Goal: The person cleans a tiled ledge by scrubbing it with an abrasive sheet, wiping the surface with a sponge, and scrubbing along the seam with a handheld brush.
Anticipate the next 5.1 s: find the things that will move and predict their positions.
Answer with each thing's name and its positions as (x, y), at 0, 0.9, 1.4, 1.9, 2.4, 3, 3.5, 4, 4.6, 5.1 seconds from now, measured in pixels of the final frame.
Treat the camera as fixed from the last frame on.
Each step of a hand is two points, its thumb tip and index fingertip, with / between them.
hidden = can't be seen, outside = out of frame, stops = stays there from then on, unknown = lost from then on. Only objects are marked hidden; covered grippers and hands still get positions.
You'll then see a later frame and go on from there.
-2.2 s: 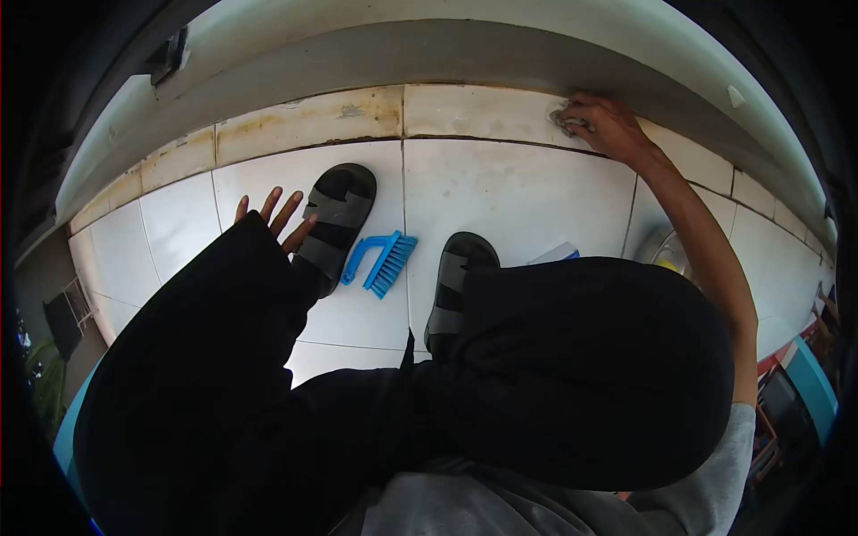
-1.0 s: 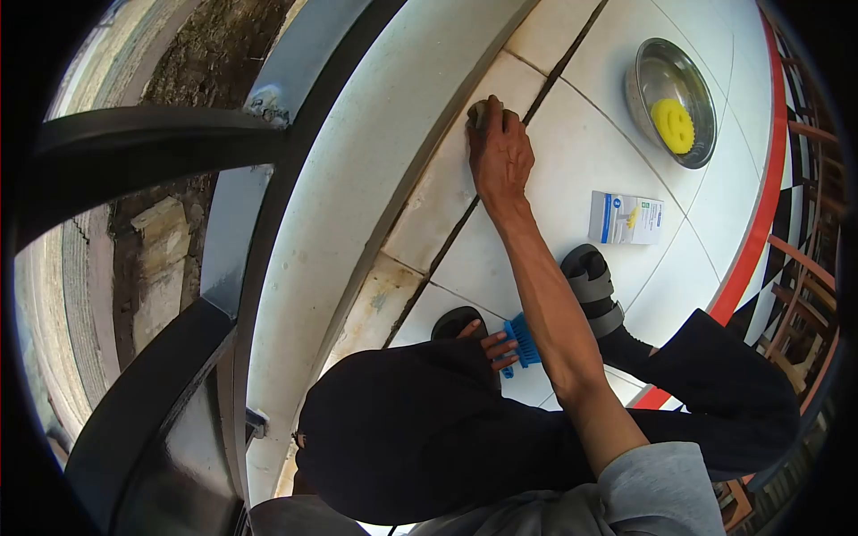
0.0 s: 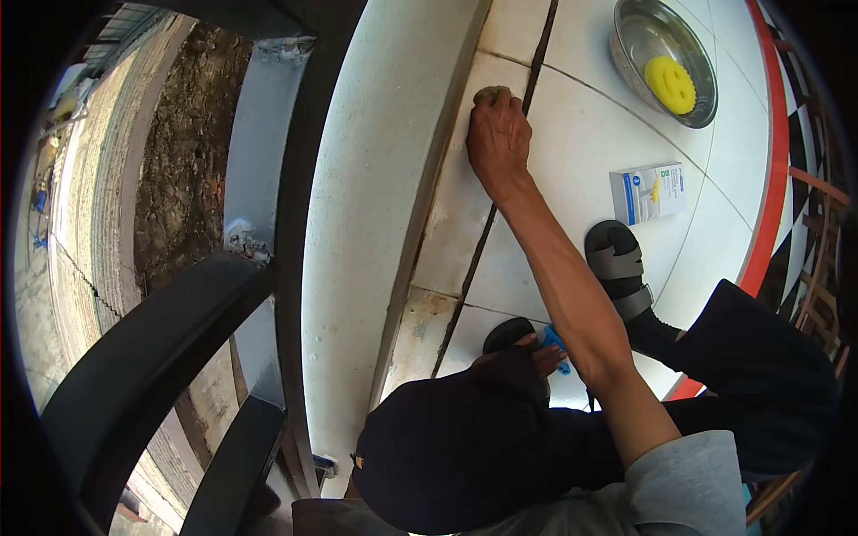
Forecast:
gray abrasive sheet wrapped around a white block: (489, 96) (471, 93) (474, 115) (477, 145) (487, 136) (508, 59) (500, 77) (501, 64) (506, 66) (488, 63)
right hand: (486, 115)/(486, 112) (479, 113)/(466, 100) (478, 132)/(469, 119) (479, 167)/(472, 153) (488, 152)/(487, 138) (500, 82)/(498, 80) (497, 98)/(499, 98) (498, 84)/(492, 79) (505, 84)/(501, 85) (482, 83)/(479, 84)

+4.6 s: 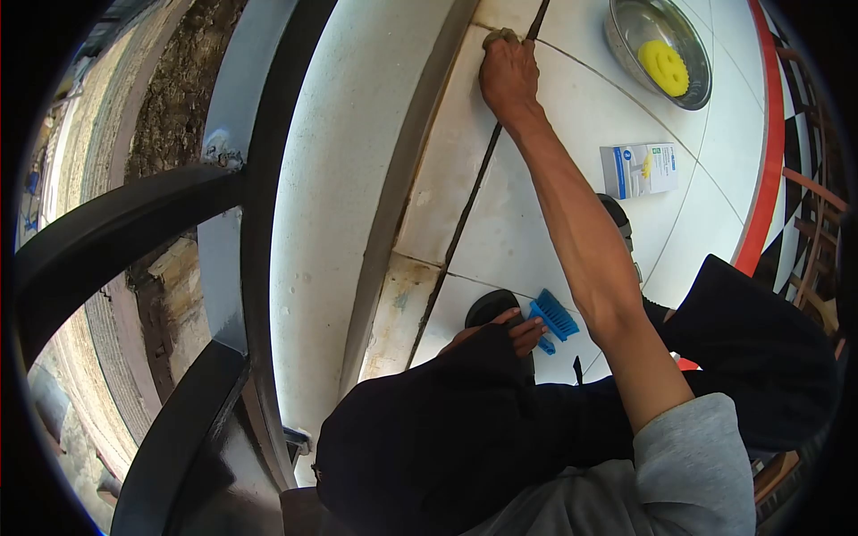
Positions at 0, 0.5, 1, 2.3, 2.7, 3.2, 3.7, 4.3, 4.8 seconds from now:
gray abrasive sheet wrapped around a white block: (499, 38) (481, 34) (478, 31) (466, 114) (461, 143) (468, 119) (462, 139) (434, 176) (435, 162)
left hand: (519, 345)/(540, 330) (509, 351)/(530, 338) (512, 352)/(531, 340) (518, 346)/(534, 335) (520, 342)/(537, 331) (515, 347)/(532, 335) (533, 335)/(551, 327) (516, 349)/(538, 334) (517, 344)/(539, 329)
right hand: (497, 54)/(493, 55) (474, 52)/(471, 54) (475, 47)/(475, 48) (468, 131)/(469, 125) (458, 164)/(459, 155) (468, 141)/(466, 135) (459, 165)/(457, 159) (435, 204)/(436, 195) (440, 191)/(432, 176)

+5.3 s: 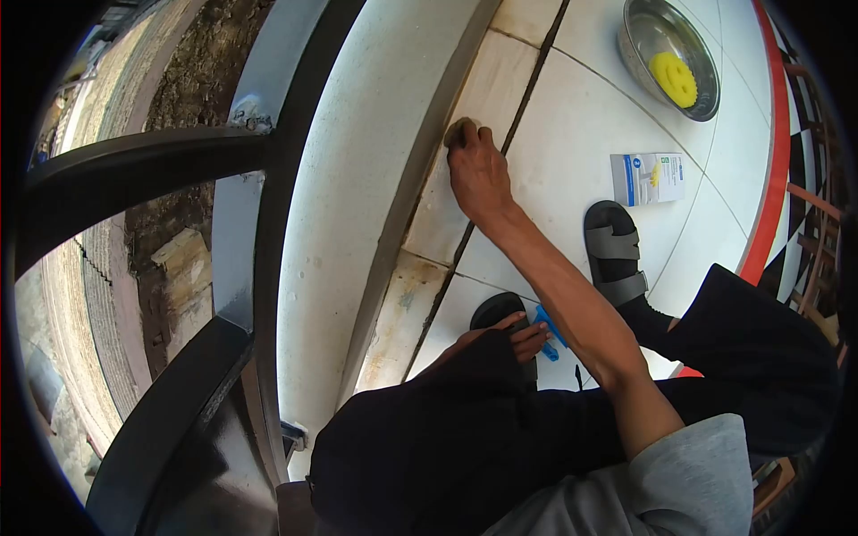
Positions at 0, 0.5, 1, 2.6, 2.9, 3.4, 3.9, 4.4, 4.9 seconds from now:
gray abrasive sheet wrapped around a white block: (459, 131) (478, 127) (477, 124) (445, 183) (506, 51) (511, 49) (488, 49) (454, 137) (456, 124)
left hand: (522, 350)/(539, 339) (522, 348)/(539, 337) (519, 341)/(534, 334) (508, 335)/(536, 322) (515, 362)/(540, 339) (514, 366)/(540, 341) (520, 355)/(537, 343) stops
right hand: (467, 141)/(465, 141) (484, 139)/(481, 129) (485, 135)/(482, 130) (454, 190)/(453, 183) (504, 75)/(501, 74) (519, 57)/(516, 58) (497, 61)/(491, 59) (458, 169)/(454, 163) (458, 150)/(458, 150)

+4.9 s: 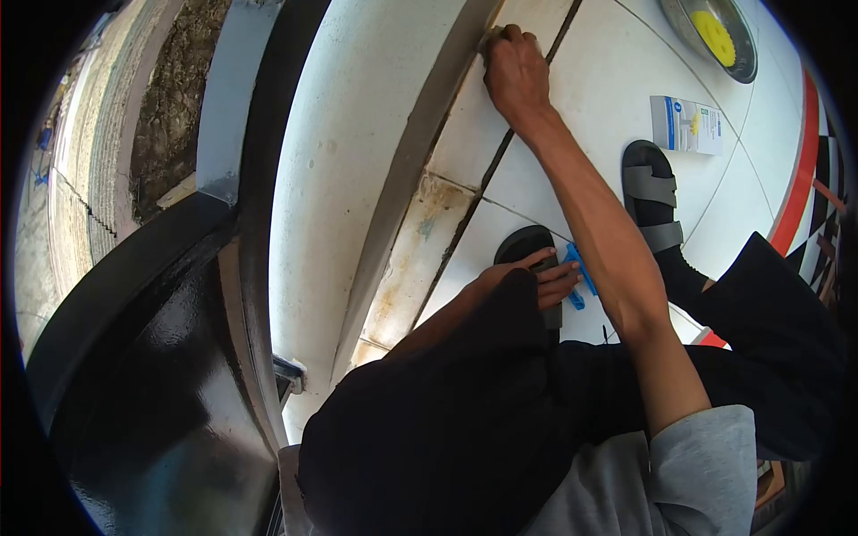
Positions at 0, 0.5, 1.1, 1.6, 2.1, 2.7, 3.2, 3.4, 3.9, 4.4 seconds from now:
gray abrasive sheet wrapped around a white block: (492, 40) (504, 76) (520, 5) outside (504, 55) (501, 42) (542, 4) (505, 65) (514, 6) outside
right hand: (493, 66)/(493, 66) (500, 106)/(498, 103) (532, 13)/(531, 14) outside (510, 83)/(506, 79) (503, 72)/(502, 73) (546, 15)/(545, 12) (517, 74)/(515, 74) (525, 11)/(521, 11) outside

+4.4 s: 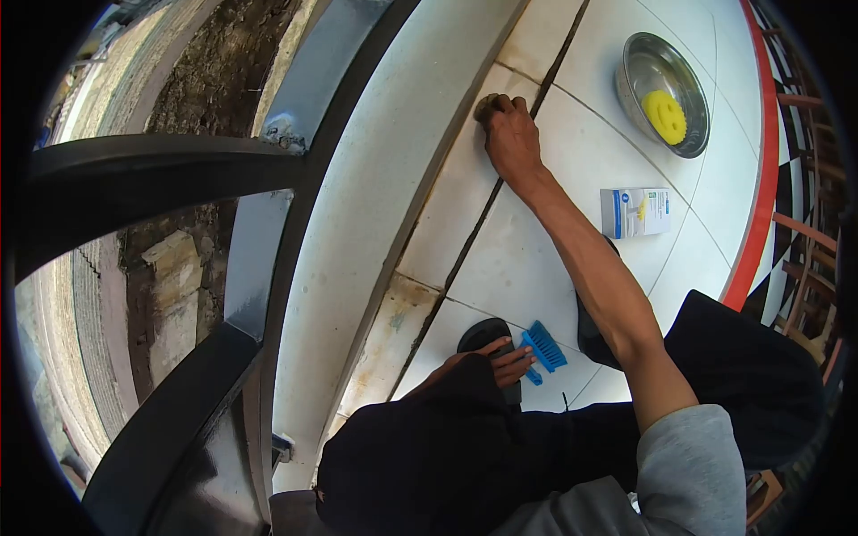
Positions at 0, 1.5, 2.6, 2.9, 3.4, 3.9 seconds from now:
gray abrasive sheet wrapped around a white block: (488, 109) (620, 179) (572, 178) (597, 176) (570, 216) (573, 234)
round yellow smiley sponge: (664, 117) (664, 117) (664, 117) (664, 117) (651, 107) (625, 14)
left hand: (502, 381)/(525, 364) (520, 350)/(491, 295) (596, 187)/(568, 182) (606, 186)/(585, 179) (579, 227)/(558, 215) (579, 244)/(566, 234)
right hand: (502, 109)/(494, 107) (616, 152)/(595, 166) (598, 175)/(581, 165) (678, 117)/(685, 92) (648, 118)/(648, 84) (617, 4)/(613, 1)

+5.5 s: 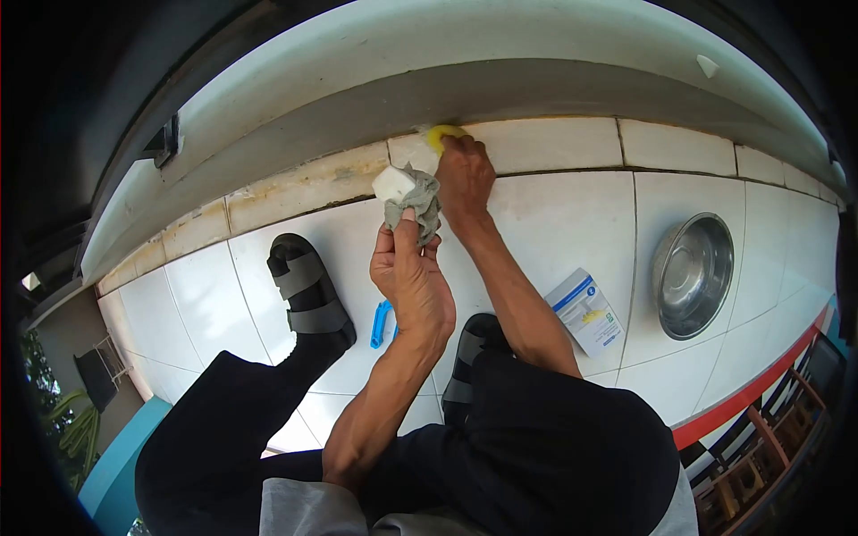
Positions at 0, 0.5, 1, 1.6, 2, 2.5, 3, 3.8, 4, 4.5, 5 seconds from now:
gray abrasive sheet wrapped around a white block: (408, 200) (413, 156) (173, 274) (172, 249) (151, 248) (122, 264) (122, 257) (194, 278) (290, 307) (560, 241) (583, 240)
round yellow smiley sponge: (446, 138) (622, 141) (534, 138) (552, 127) (449, 139) (303, 184) (514, 153) (704, 287) (695, 293) (691, 304) (691, 304)
left hand: (405, 209)/(408, 201) (394, 171)/(398, 160) (151, 291)/(172, 272) (144, 270)/(173, 251) (129, 271)/(154, 251) (107, 293)/(120, 270) (107, 287)/(121, 263) (169, 297)/(196, 271) (271, 322)/(291, 303) (561, 255)/(553, 240) (571, 252)/(573, 240)
right hand: (449, 154)/(448, 143) (618, 143)/(628, 127) (544, 154)/(538, 136) (567, 135)/(561, 115) (464, 150)/(458, 138) (333, 175)/(323, 168) (532, 152)/(522, 140) (705, 285)/(713, 274) (707, 285)/(725, 276) (594, 250)/(583, 221) (594, 250)/(594, 227)

